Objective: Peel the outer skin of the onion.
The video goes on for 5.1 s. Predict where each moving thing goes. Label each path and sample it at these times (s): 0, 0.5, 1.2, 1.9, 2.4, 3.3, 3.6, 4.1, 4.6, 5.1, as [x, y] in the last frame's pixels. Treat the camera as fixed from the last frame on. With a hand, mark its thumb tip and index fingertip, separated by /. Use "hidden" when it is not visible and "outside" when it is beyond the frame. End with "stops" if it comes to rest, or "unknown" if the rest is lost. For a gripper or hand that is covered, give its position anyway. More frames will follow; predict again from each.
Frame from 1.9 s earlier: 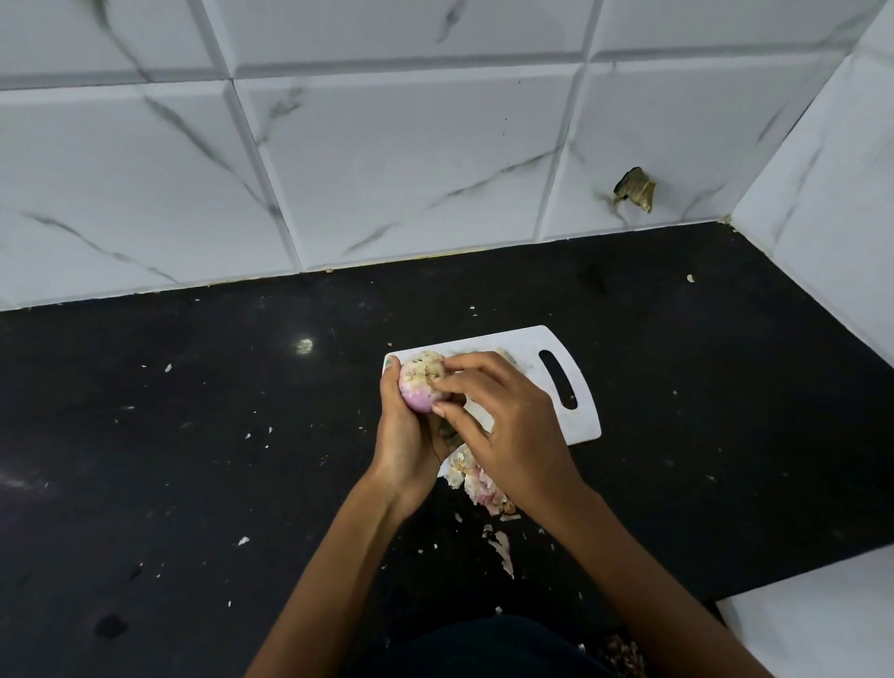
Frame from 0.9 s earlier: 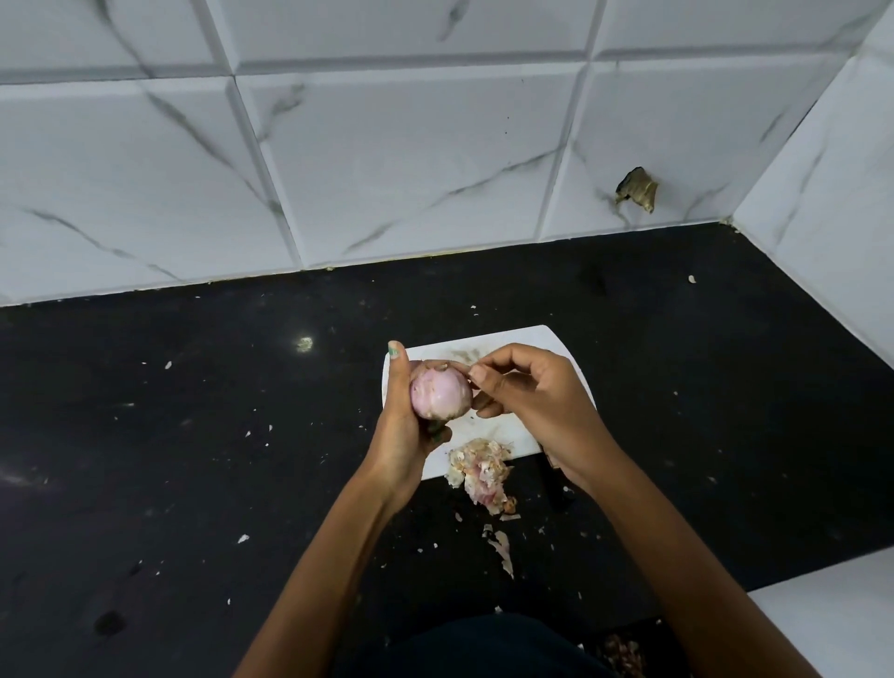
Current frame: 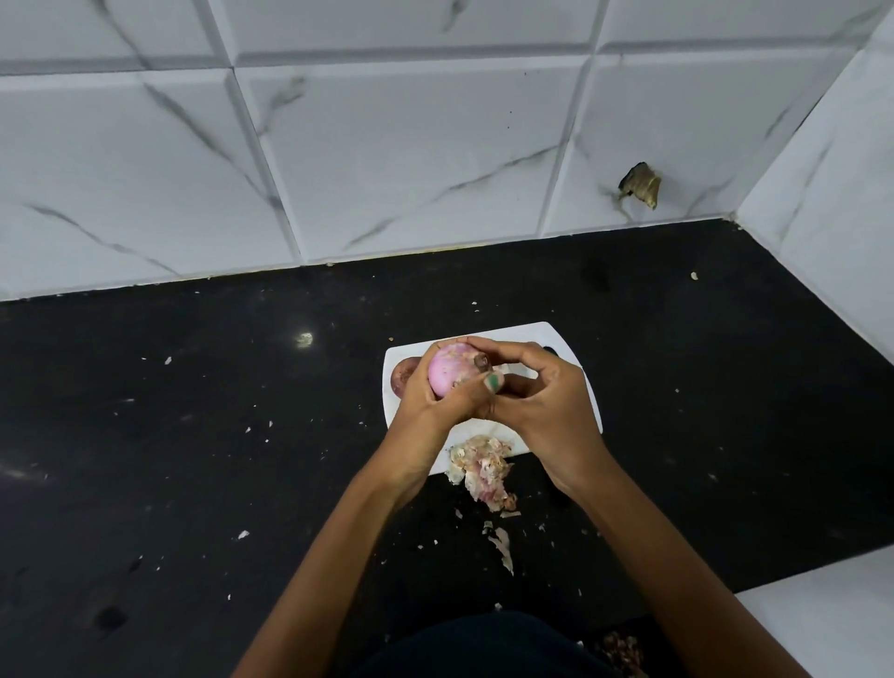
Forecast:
pale pink peeled onion: [458, 369] [466, 368] [460, 378] [457, 391] [479, 387] [498, 378] [499, 377] [510, 366] [457, 361] [461, 367]
left hand: [503, 380]/[487, 349] [438, 337]/[489, 349] [425, 318]/[460, 344] [411, 331]/[470, 364] [449, 335]/[477, 325] [501, 350]/[519, 358] [464, 334]/[494, 320] [531, 391]/[508, 323] [458, 351]/[466, 334] [413, 339]/[463, 369]
right hand: [459, 403]/[469, 343] [457, 400]/[470, 339] [447, 416]/[462, 346] [465, 366]/[462, 363] [495, 347]/[482, 354] [527, 338]/[475, 350] [536, 335]/[491, 344] [510, 361]/[498, 382] [493, 369]/[481, 365] [455, 380]/[451, 354]

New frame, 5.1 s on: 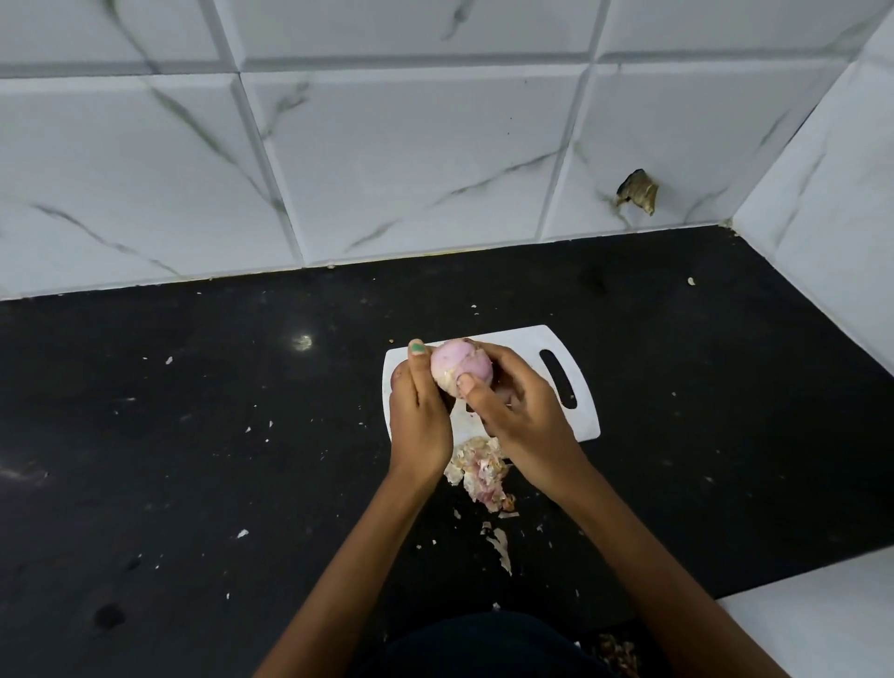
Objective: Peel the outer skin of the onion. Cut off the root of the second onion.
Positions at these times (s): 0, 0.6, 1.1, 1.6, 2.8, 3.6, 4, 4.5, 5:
pale pink peeled onion: [461, 366] [478, 355] [492, 347] [491, 361] [459, 385] [412, 416] [413, 412] [416, 400] [416, 400]
dark red onion with skin: [400, 377] [400, 377] [400, 377] [400, 377] [400, 377] [400, 377] [400, 377] [417, 356] [439, 339]
left hand: [414, 338]/[463, 369] [464, 342]/[467, 377] [490, 351]/[484, 377] [475, 328]/[483, 376] [434, 382]/[454, 385] [414, 423]/[415, 410] [409, 405]/[391, 393] [431, 383]/[416, 347] [460, 370]/[438, 331]
right hand: [455, 379]/[451, 354] [501, 347]/[459, 363] [508, 350]/[482, 372] [500, 364]/[466, 383] [447, 413]/[474, 370] [404, 433]/[421, 401] [447, 406]/[448, 389] [507, 387]/[489, 366] [488, 454]/[480, 455]

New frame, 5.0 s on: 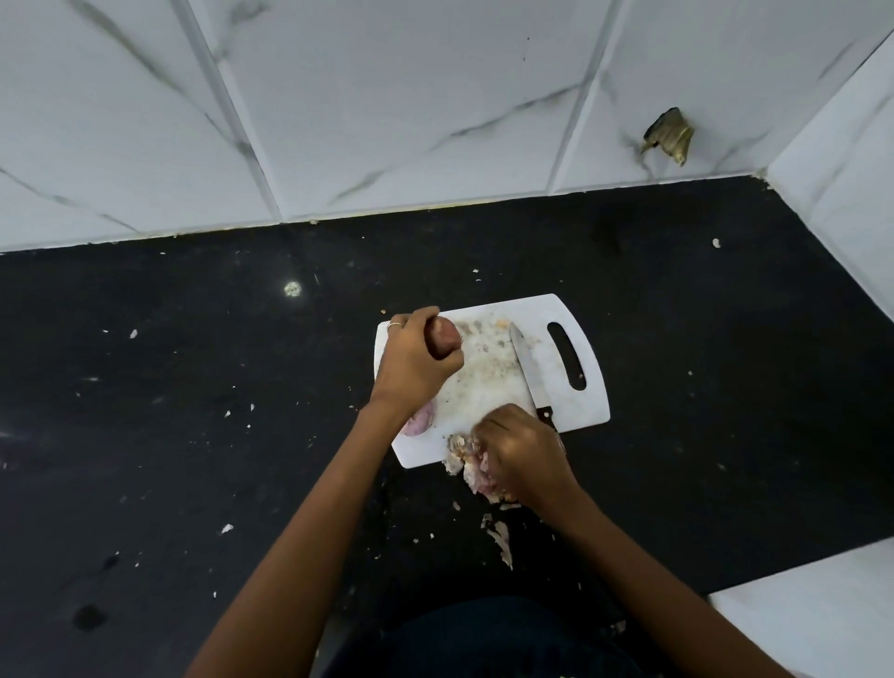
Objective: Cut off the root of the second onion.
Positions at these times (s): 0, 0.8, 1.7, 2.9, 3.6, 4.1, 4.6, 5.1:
dark red onion with skin: [440, 337] [486, 357] [488, 358] [506, 346] stops
black-handled knife: [539, 403] [534, 389] [531, 382] [537, 378] [533, 369] [537, 371] [538, 378] [525, 365]
left hand: [460, 352]/[436, 306] [496, 376]/[481, 331] [492, 383]/[480, 332] [512, 371]/[494, 321] [513, 372]/[499, 328] [515, 365]/[499, 328] [508, 361]/[498, 325] [506, 365]/[497, 334]
right hand: [490, 443]/[481, 444] [532, 409]/[539, 386] [531, 384]/[524, 386] [538, 378]/[531, 384] [537, 369]/[532, 376] [543, 368]/[539, 381] [551, 381]/[541, 384] [532, 370]/[527, 370]

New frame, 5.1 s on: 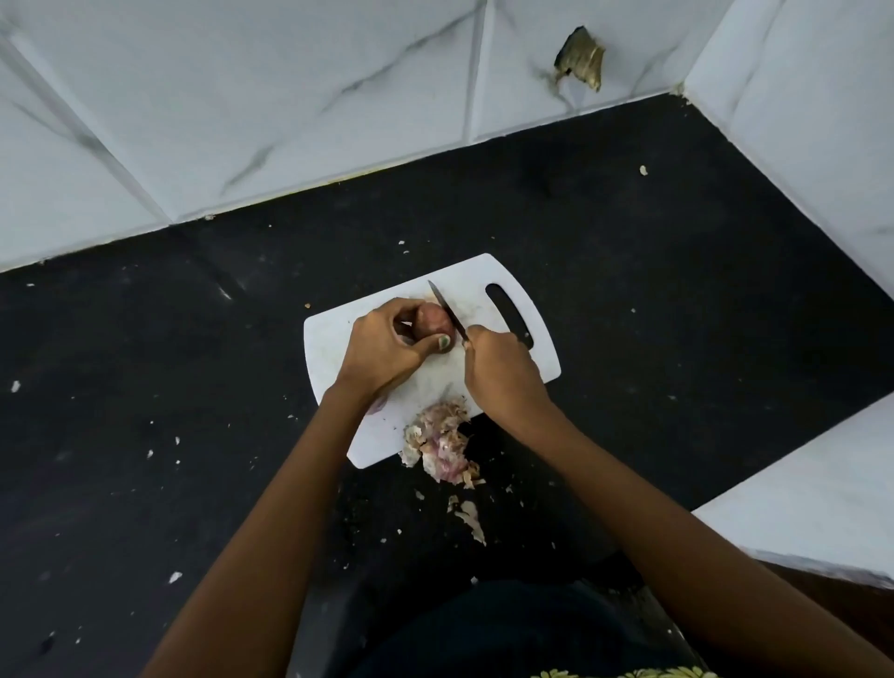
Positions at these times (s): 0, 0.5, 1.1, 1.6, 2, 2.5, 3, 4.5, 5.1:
dark red onion with skin: [433, 324] [434, 326] [435, 328] [430, 327] [440, 341] [428, 347] [437, 345] [440, 339] [440, 338]
black-handled knife: [465, 337] [464, 336] [478, 359] [468, 345] [471, 346] stops
left hand: [445, 341]/[431, 309] [444, 336]/[429, 306] [440, 333]/[425, 309] [437, 331]/[425, 314] [439, 344]/[435, 312] [432, 365]/[423, 321] [456, 366]/[432, 320] [460, 363]/[441, 321] [458, 359]/[444, 324]
right hand: [473, 341]/[469, 342] [473, 340]/[467, 340] [493, 367]/[483, 363] [492, 362]/[477, 348] [474, 348]/[472, 353] [451, 356]/[465, 367] [446, 361]/[454, 351] [483, 345]/[483, 362] [488, 372]/[482, 358]

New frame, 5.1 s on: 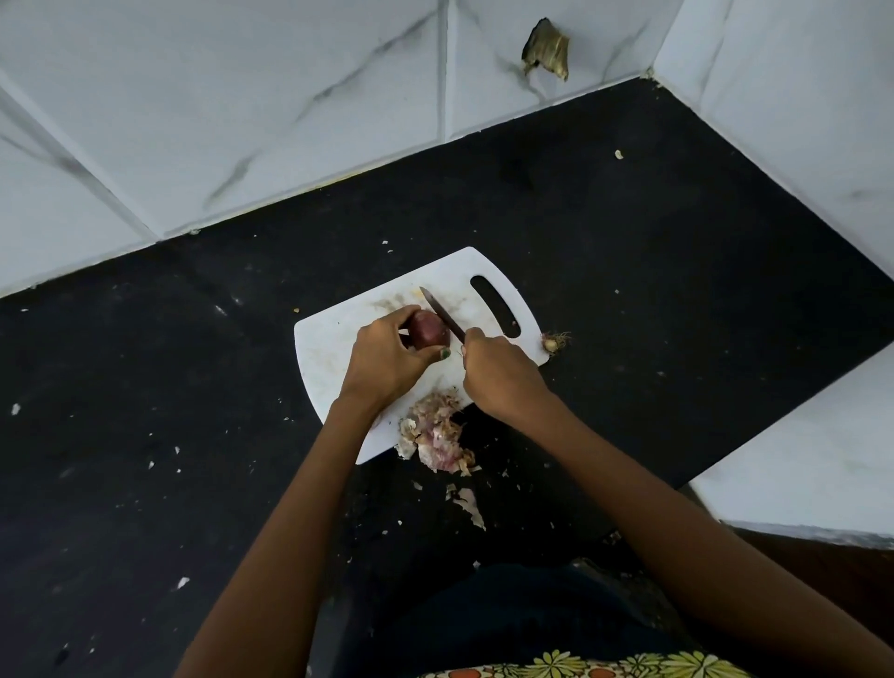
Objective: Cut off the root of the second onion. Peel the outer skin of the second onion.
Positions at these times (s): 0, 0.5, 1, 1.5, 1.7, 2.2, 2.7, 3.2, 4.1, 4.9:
dark red onion with skin: [427, 331] [429, 332] [432, 328] [423, 338] [401, 344] [404, 342] [403, 341] [401, 325] [341, 233] [320, 253]
black-handled knife: [464, 338] [469, 346] [470, 346] [475, 364] [474, 366] [485, 351] [490, 343] [494, 371] [541, 642] [541, 642]
left hand: [446, 350]/[431, 317] [447, 351]/[432, 318] [452, 347]/[434, 314] [435, 359]/[416, 312] [411, 366]/[391, 321] [424, 364]/[393, 318] [426, 363]/[392, 322] [440, 349]/[404, 304] [406, 284]/[338, 191] [391, 299]/[317, 206]
right hand: [476, 360]/[470, 348] [484, 364]/[475, 347] [485, 366]/[479, 352] [488, 387]/[482, 373] [487, 387]/[482, 375] [485, 351]/[486, 371] [494, 346]/[494, 334] [413, 336]/[427, 315] [395, 181]/[398, 189] [342, 270]/[354, 220]

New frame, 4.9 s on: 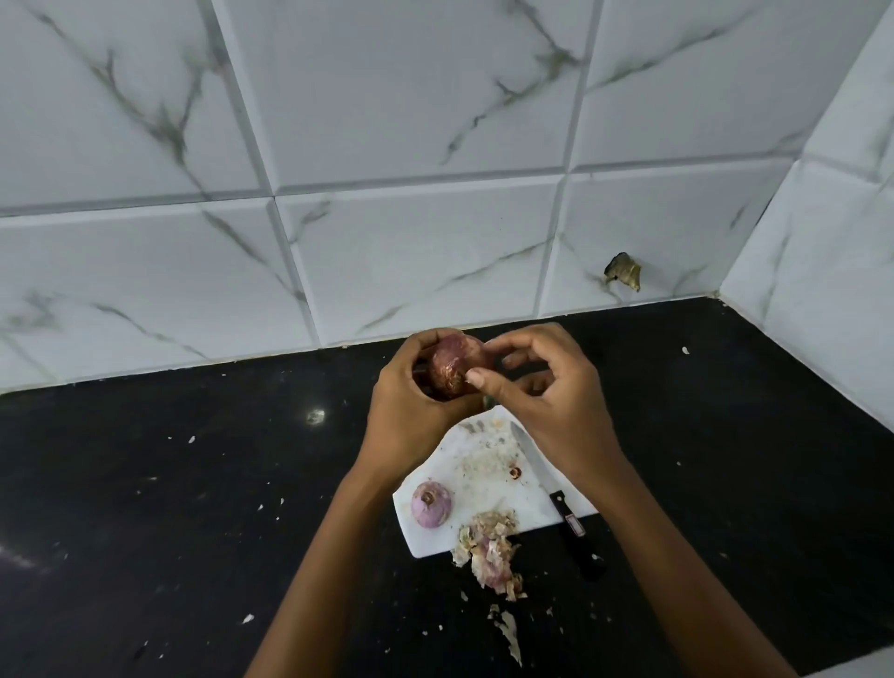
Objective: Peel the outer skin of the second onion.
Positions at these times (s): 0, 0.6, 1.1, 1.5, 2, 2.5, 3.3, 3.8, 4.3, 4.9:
dark red onion with skin: [457, 363] [458, 362] [452, 364] [454, 363] [460, 374] [465, 393] [455, 396] [464, 408] stops
left hand: [491, 399]/[462, 339] [495, 399]/[462, 338] [488, 402]/[459, 338] [492, 399]/[459, 333] [489, 408]/[467, 347] [491, 433]/[474, 369] [487, 427]/[465, 374] [487, 443]/[468, 381] [488, 445]/[476, 378] [483, 453]/[473, 388]
right hand: [472, 372]/[484, 348] [491, 359]/[494, 356] [505, 467]/[503, 481] [480, 364]/[481, 349] [474, 388]/[478, 371] [492, 397]/[491, 395] [499, 386]/[495, 388] [515, 506]/[507, 509] [478, 408]/[483, 386] [480, 422]/[482, 396]

